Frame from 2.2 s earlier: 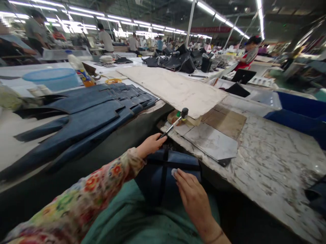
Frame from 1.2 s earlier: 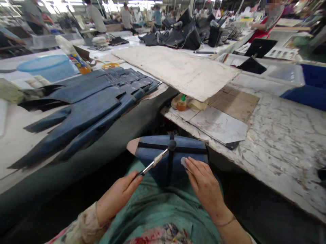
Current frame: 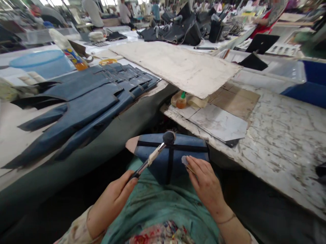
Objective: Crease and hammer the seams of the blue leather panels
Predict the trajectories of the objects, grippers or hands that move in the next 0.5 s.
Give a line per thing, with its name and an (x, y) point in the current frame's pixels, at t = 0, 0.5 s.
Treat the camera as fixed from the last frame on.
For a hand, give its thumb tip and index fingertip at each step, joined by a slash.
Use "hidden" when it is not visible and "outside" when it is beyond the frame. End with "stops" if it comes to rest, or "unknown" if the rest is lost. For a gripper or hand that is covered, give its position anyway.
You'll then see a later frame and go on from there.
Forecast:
left hand: (140, 179)/(141, 183) (145, 169)/(144, 176)

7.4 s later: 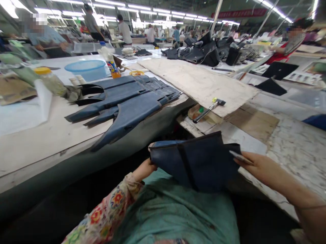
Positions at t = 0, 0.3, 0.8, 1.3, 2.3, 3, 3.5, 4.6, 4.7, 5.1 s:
blue leather panel with black seams: (194, 163) (195, 164) (196, 165) (191, 166) (191, 160) (193, 159) (194, 156) (192, 160) (191, 159) (192, 156)
small flat grey creasing tool: (239, 157) (256, 165) (231, 182) (229, 179) (242, 186) (230, 170) (206, 162) (198, 162) stops
left hand: (158, 165)/(159, 163) (149, 145)/(149, 141) (193, 163)/(200, 154) (200, 167)/(214, 161) (222, 179)/(228, 172) (218, 177)/(222, 169) (198, 166)/(202, 162) (185, 166)/(187, 159) (186, 165)/(189, 159) (187, 167)/(192, 162)
right hand: (233, 159)/(239, 165) (247, 169)/(243, 161) (237, 183)/(230, 171) (225, 181)/(224, 169) (235, 186)/(232, 178) (237, 184)/(231, 171) (210, 174)/(204, 162) (204, 171)/(199, 164) (203, 169)/(198, 163) (203, 169)/(196, 165)

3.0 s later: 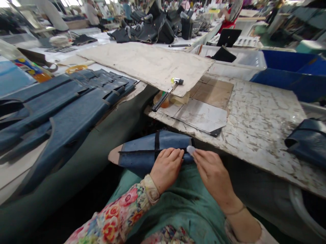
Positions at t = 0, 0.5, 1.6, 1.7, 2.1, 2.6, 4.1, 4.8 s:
small flat grey creasing tool: (191, 150) (170, 151) (161, 155) (160, 155) (158, 156) (157, 152) (150, 153) (124, 155)
left hand: (182, 161)/(186, 152) (162, 159)/(166, 152) (149, 164)/(151, 155) (150, 162)/(153, 155) (152, 164)/(157, 156) (153, 164)/(158, 156) (145, 165)/(149, 155) (120, 165)/(123, 156)
right hand: (198, 162)/(192, 152) (175, 161)/(168, 152) (167, 162)/(163, 156) (166, 160)/(162, 156) (166, 161)/(159, 159) (164, 159)/(157, 154) (158, 159)/(150, 155) (131, 160)/(125, 157)

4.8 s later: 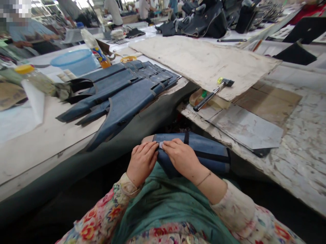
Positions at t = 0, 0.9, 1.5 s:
blue leather panel with black seams: (187, 152) (190, 155) (192, 158)
small flat grey creasing tool: (161, 145) (186, 150) (207, 160)
left hand: (157, 153)/(159, 145) (158, 152)/(161, 143) (195, 117)/(194, 105)
right hand: (167, 151)/(161, 147) (194, 159)/(184, 152) (215, 172)/(206, 161)

